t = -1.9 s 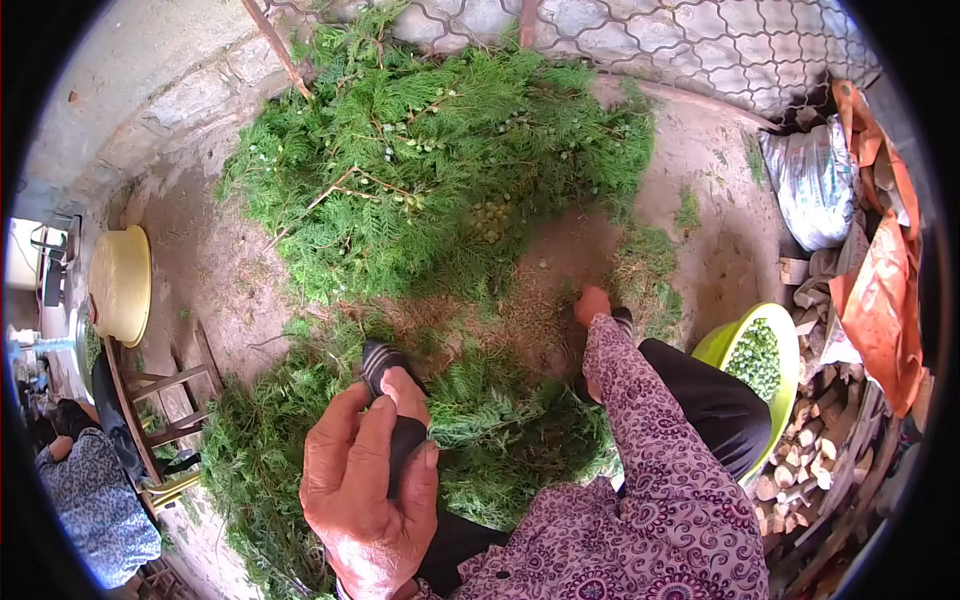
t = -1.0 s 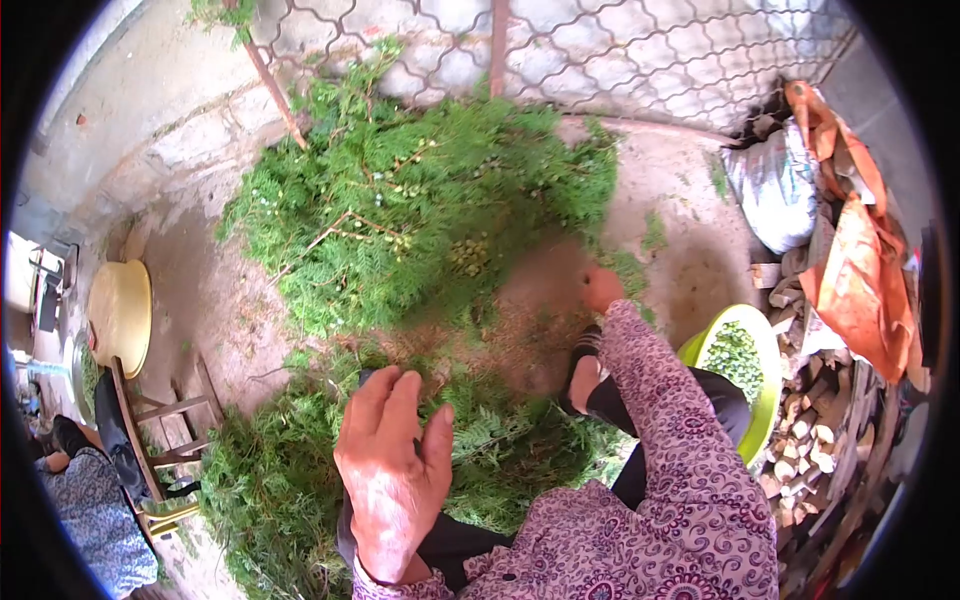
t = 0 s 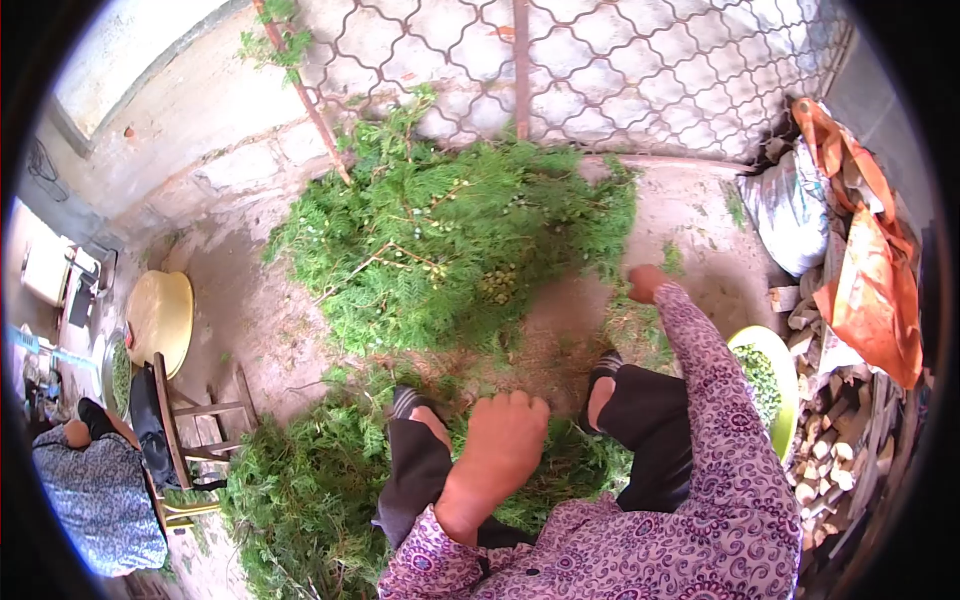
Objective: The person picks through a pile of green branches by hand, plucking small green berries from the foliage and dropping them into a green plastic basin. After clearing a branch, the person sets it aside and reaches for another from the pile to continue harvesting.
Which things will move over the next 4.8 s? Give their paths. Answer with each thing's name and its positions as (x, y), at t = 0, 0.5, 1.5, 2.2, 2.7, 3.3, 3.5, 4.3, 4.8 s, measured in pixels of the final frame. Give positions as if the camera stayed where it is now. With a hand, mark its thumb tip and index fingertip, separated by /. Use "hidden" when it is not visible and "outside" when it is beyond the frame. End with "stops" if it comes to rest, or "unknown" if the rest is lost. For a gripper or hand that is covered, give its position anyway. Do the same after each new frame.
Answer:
large cypress branch with berries: (413, 267) (413, 267) (454, 314) (441, 315) (545, 270) (600, 267) stops
small cypress sprig: hidden hidden hidden hidden hidden hidden (369, 346) (455, 350) (539, 388)
left hand: (541, 432)/(531, 418) (486, 441)/(487, 414) (483, 449)/(476, 424) (481, 442)/(481, 417) (477, 453)/(478, 423) (472, 445)/(469, 417) (450, 431)/(446, 403) (461, 453)/(448, 419) (532, 410)/(528, 370)
right hand: (634, 294)/(633, 283) (432, 289)/(433, 255) (526, 334)/(526, 324) (458, 321)/(481, 302) (546, 239)/(544, 233) (423, 334)/(413, 317) (381, 362)/(378, 357) (479, 364)/(478, 352) (568, 419)/(554, 408)

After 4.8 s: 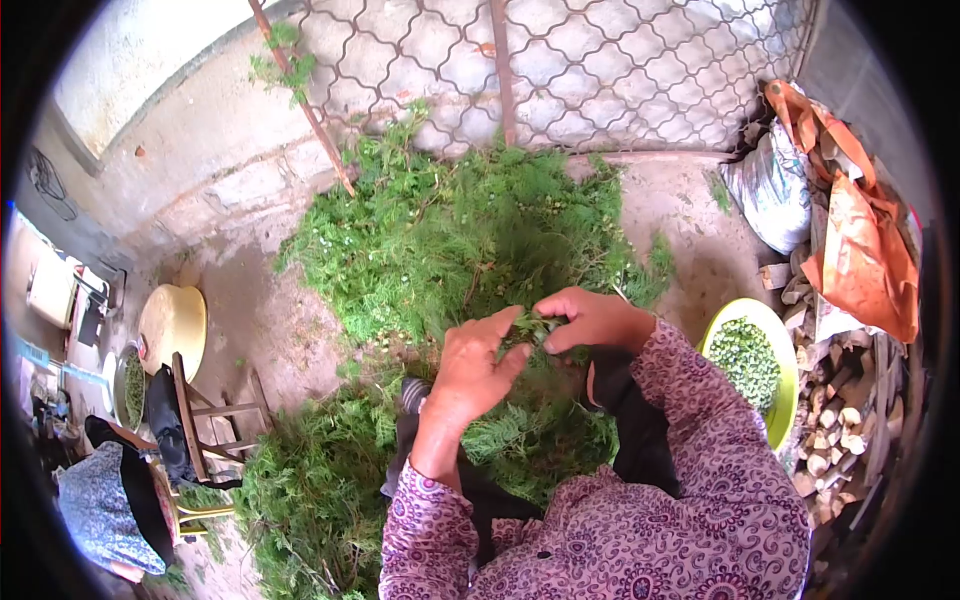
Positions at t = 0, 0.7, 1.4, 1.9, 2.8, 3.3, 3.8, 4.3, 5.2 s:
small cypress sprig: (528, 328) (545, 270) (516, 260) (499, 267) (531, 280) (533, 285) (528, 293) (534, 284) (544, 287)
handful of green berries: hidden (586, 233) hidden hidden hidden hidden (592, 272) (599, 266) (610, 255)
left hand: (523, 348)/(517, 313) (518, 270)/(508, 265) (498, 252)/(504, 252) (489, 257)/(483, 256) (533, 285)/(528, 275) (535, 296)/(530, 291) (508, 303)/(486, 293) (529, 297)/(526, 283) (530, 312)/(528, 299)
right hand: (555, 353)/(544, 349) (596, 242)/(583, 235) (548, 269)/(545, 258) (566, 329)/(562, 340) (546, 277)/(555, 278) (552, 291)/(542, 286) (573, 254)/(566, 251) (555, 294)/(540, 279) (599, 241)/(593, 232)

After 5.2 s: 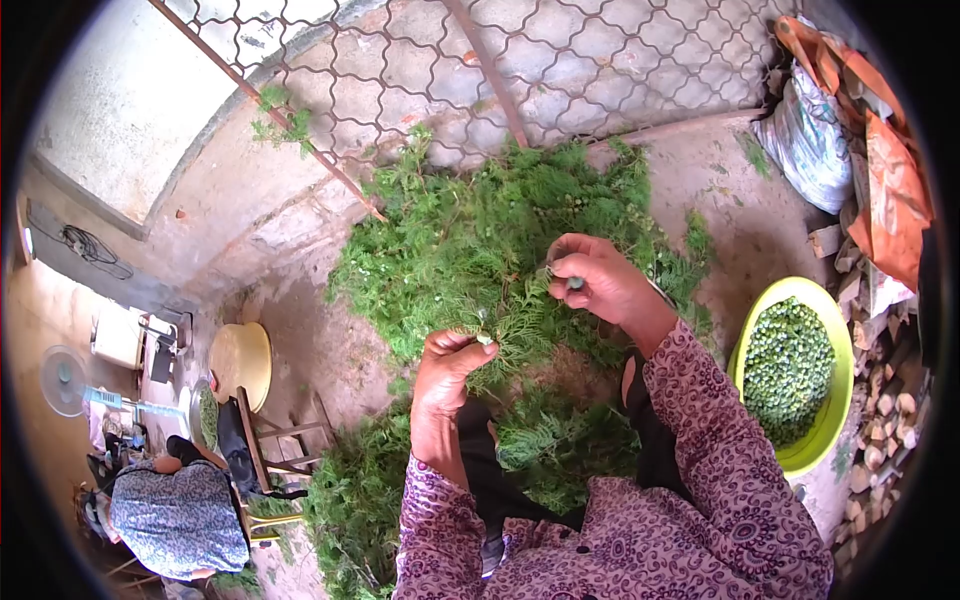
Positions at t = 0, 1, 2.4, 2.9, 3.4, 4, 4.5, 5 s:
small cypress sprig: (506, 324) (516, 310) (446, 315) (435, 323) (441, 321) (436, 305) (448, 312) (324, 443)
handful of green berries: (573, 282) hidden (528, 309) hidden hidden (520, 300) hidden hidden
left hand: (490, 351)/(485, 340) (505, 334)/(508, 329) (401, 310)/(422, 306) (394, 310)/(417, 310) (401, 311)/(420, 306) (398, 306)/(413, 293) (405, 310)/(420, 301) (327, 452)/(335, 454)
right hand: (558, 269)/(552, 260) (558, 253)/(558, 244) (534, 311)/(524, 300) (488, 352)/(486, 346) (490, 334)/(493, 336) (518, 314)/(512, 306) (703, 276)/(701, 264) (800, 363)/(805, 353)

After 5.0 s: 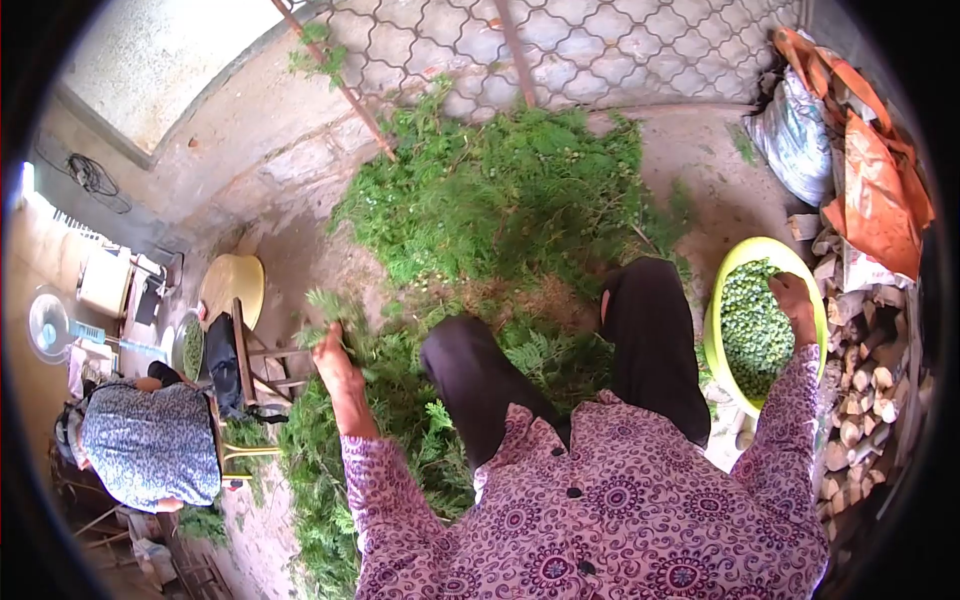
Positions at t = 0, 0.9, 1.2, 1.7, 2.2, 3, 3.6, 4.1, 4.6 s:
left hand: (332, 324)/(339, 328) (429, 289)/(430, 290) (432, 293)/(431, 292) (439, 278)/(437, 273) (444, 286)/(440, 281) (419, 272)/(421, 273) (433, 275)/(433, 279) (444, 281)/(437, 282) (440, 278)/(440, 276)
right hand: (771, 283)/(775, 280) (538, 272)/(526, 249) (538, 267)/(525, 244) (541, 253)/(529, 228) (532, 255)/(524, 230) (539, 251)/(532, 228) unknown

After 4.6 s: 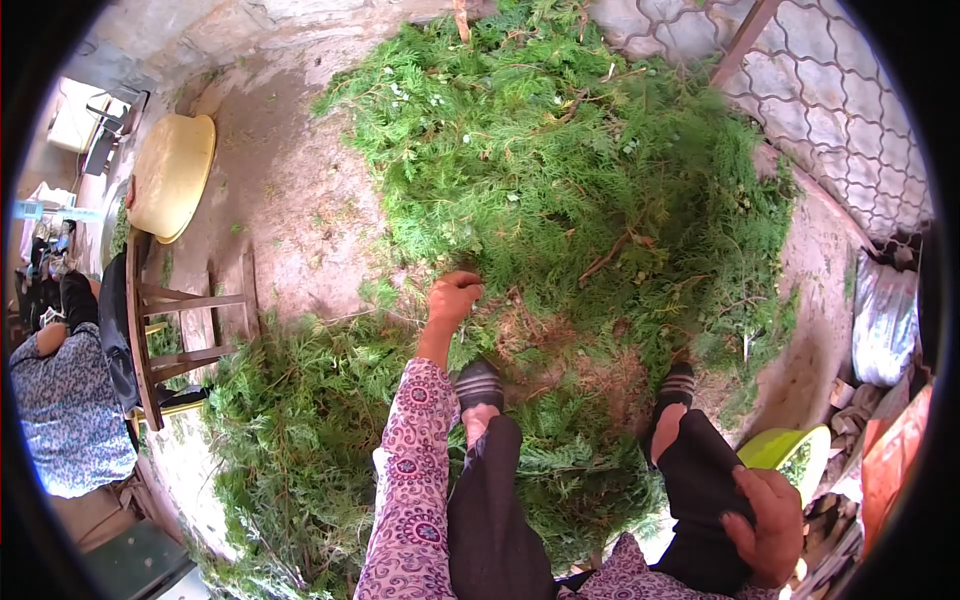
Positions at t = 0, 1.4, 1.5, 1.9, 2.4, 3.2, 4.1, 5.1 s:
small cluster of green berries: hidden (454, 323) (458, 323) hidden hidden hidden (458, 304) (569, 324)
left hand: (477, 286)/(477, 278) (464, 312)/(467, 304) (459, 313)/(463, 304) (431, 304)/(434, 298) (456, 285)/(435, 281) (441, 289)/(434, 281) (449, 296)/(451, 288) (586, 332)/(591, 322)

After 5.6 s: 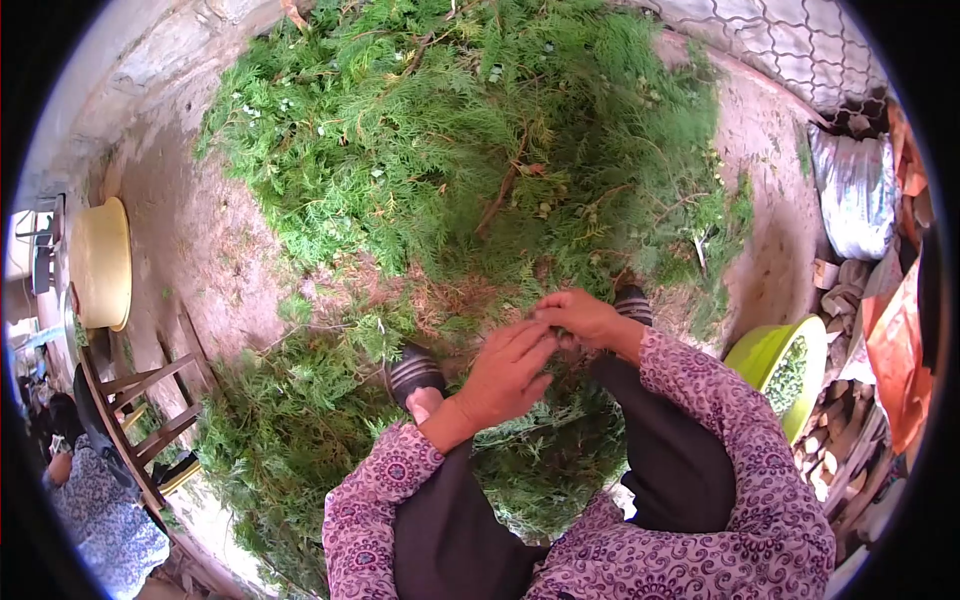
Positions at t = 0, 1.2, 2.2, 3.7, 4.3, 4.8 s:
cypress branch with curved stem: (585, 222) (585, 222) (598, 209) (341, 208) (450, 492) (417, 372)
left hand: (547, 376)/(558, 348) (481, 386)/(473, 385) (480, 386)/(470, 386) (306, 370)/(365, 399) outside (433, 580)/(524, 501)
right hand: (537, 314)/(533, 320) (770, 350)/(781, 336) (652, 218)/(652, 224) (693, 285)/(687, 287) outside (553, 594)/(567, 536)

